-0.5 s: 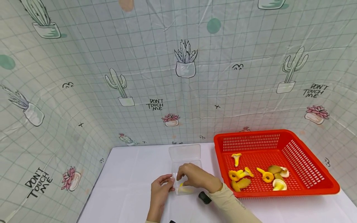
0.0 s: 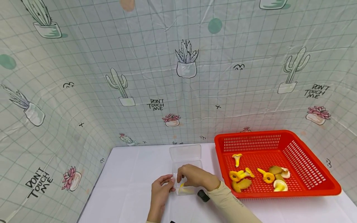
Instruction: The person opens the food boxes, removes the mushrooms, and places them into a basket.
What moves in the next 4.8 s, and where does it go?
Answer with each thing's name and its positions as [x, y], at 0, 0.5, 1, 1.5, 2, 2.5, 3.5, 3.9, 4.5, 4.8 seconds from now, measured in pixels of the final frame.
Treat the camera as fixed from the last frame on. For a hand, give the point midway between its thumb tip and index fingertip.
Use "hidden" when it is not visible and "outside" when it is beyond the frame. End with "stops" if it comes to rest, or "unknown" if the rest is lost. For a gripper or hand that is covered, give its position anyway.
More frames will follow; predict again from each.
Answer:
yellow toy mushroom: [183, 186] [183, 186] [183, 184] [182, 174] [184, 170] [191, 169] [226, 165] [241, 165] [254, 166] [259, 165]
right hand: [183, 182] [185, 183] [185, 182] [183, 173] [186, 171] [194, 170] [228, 166] [242, 166] [255, 166] [260, 165]

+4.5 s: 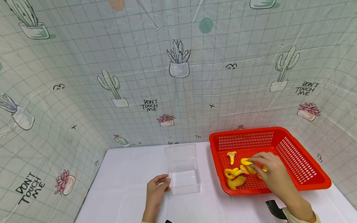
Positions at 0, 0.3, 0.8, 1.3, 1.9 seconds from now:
yellow toy mushroom: [247, 164] [252, 163] [257, 161] [255, 170] [255, 170]
right hand: [249, 164] [253, 163] [257, 160] [260, 158] unknown

